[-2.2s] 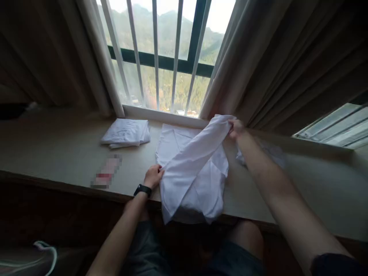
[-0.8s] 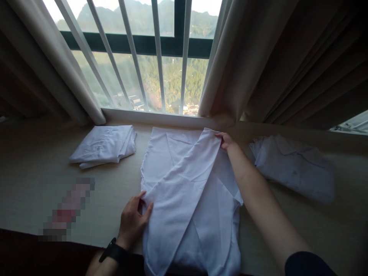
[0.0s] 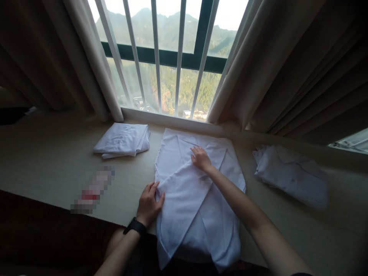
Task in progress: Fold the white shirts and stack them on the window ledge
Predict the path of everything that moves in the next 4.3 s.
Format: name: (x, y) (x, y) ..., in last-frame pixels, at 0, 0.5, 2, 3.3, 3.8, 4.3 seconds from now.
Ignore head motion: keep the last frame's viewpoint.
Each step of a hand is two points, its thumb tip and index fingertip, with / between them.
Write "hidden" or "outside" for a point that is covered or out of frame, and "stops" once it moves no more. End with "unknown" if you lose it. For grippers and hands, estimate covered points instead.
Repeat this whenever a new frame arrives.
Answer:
white long-sleeved shirt: (198, 195) (198, 191) (201, 196) (193, 195) (188, 196) (187, 192)
left hand: (163, 193)/(160, 183) (163, 195)/(158, 179) (189, 211)/(190, 207) (231, 229)/(231, 228) (215, 227)/(211, 227) (214, 225)/(211, 226)
right hand: (192, 156)/(190, 150) (157, 160)/(158, 158) unknown

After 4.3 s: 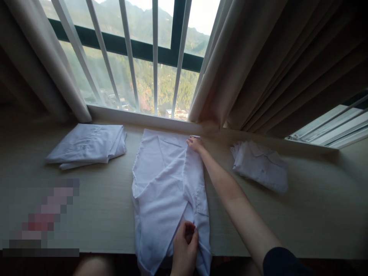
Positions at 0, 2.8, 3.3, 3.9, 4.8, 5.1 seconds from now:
white long-sleeved shirt: (170, 198) (170, 198) (171, 197) (172, 199) (173, 199) (175, 211)
right hand: (187, 143)/(187, 139) (206, 131)/(205, 133) (206, 129)/(207, 130) (192, 151)/(199, 143) outside/(210, 271) outside/(206, 274)

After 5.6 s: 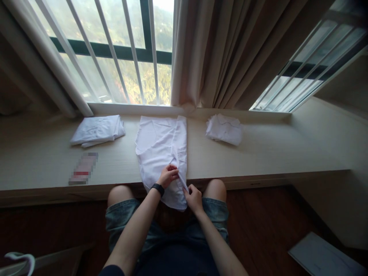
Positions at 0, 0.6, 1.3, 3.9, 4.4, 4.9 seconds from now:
white long-sleeved shirt: (163, 157) (163, 157) (163, 157) (166, 159) (172, 159) (167, 160)
left hand: (180, 171)/(175, 169) (182, 173)/(179, 171) (156, 187)/(149, 186) unknown
right hand: (185, 189)/(187, 193) (184, 201)/(182, 201) (178, 166)/(178, 157) (196, 164)/(196, 157) (194, 162)/(195, 155) (215, 166)/(215, 163)

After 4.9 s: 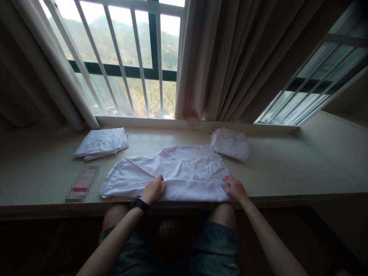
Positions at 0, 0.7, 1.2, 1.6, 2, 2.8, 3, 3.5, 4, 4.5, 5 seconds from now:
white long-sleeved shirt: (170, 176) (169, 175) (168, 175) (167, 175) (166, 175) (163, 177) (164, 177) (162, 178) (160, 180) (166, 182) (166, 184)
left hand: (165, 183)/(164, 181) (165, 184)/(166, 176) (161, 182)/(162, 176) (156, 181)/(157, 177) (174, 174)/(176, 168) (179, 179)/(183, 172) (179, 179)/(182, 171) (179, 179)/(180, 172) (176, 177)/(174, 176) (160, 169)/(163, 163) (149, 172)/(154, 165)
right hand: (221, 184)/(221, 180) (224, 165)/(224, 164) (225, 163)/(225, 162) (219, 168)/(223, 165) (208, 163)/(202, 158) (205, 151)/(201, 146) (206, 150)/(205, 148) (219, 163)/(220, 164) (223, 186)/(220, 183) stops

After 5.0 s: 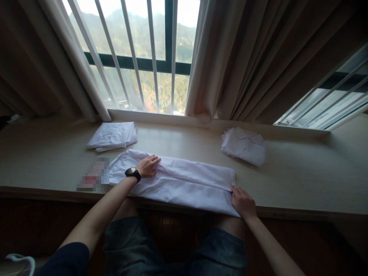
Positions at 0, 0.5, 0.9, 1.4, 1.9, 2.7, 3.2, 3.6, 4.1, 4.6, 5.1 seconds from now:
white long-sleeved shirt: (173, 182) (173, 184) (172, 183) (173, 185) (175, 181) (174, 179) (184, 180) (187, 180) (186, 180) stops
left hand: (156, 169)/(161, 161) (144, 162)/(150, 159) (159, 177)/(155, 177) (154, 196)/(154, 189) (143, 176)/(138, 179) (130, 171)/(126, 175) (144, 176)/(139, 178) (154, 165)/(154, 165) (154, 166)/(155, 161) (149, 165)/(150, 163) (142, 162)/(137, 160)
right hand: (235, 194)/(231, 189) (235, 194)/(231, 189) (234, 195)/(231, 189) (235, 198)/(233, 197) (236, 190)/(234, 189) (228, 181)/(236, 183) (239, 180)/(246, 181) (184, 167)/(184, 165) (160, 160)/(160, 161) (162, 171)/(160, 167) (173, 172)/(173, 164)

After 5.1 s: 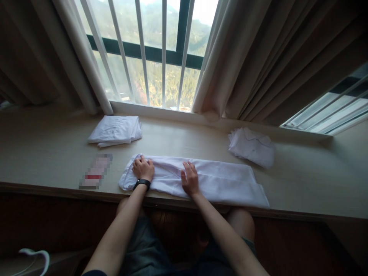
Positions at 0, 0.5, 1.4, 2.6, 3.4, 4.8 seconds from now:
white long-sleeved shirt: (193, 179) (193, 177) (193, 177) (190, 177) (173, 175) (170, 175)
left hand: (148, 159)/(143, 156) (182, 183)/(181, 179) (181, 175)/(185, 168) (187, 180)/(190, 170) (186, 179)/(187, 169) (181, 175)/(179, 178)
right hand: (183, 171)/(182, 162) (189, 167)/(185, 166) (194, 172)/(192, 166) (251, 183)/(251, 184) (208, 166)/(209, 166) (194, 180)/(193, 170)

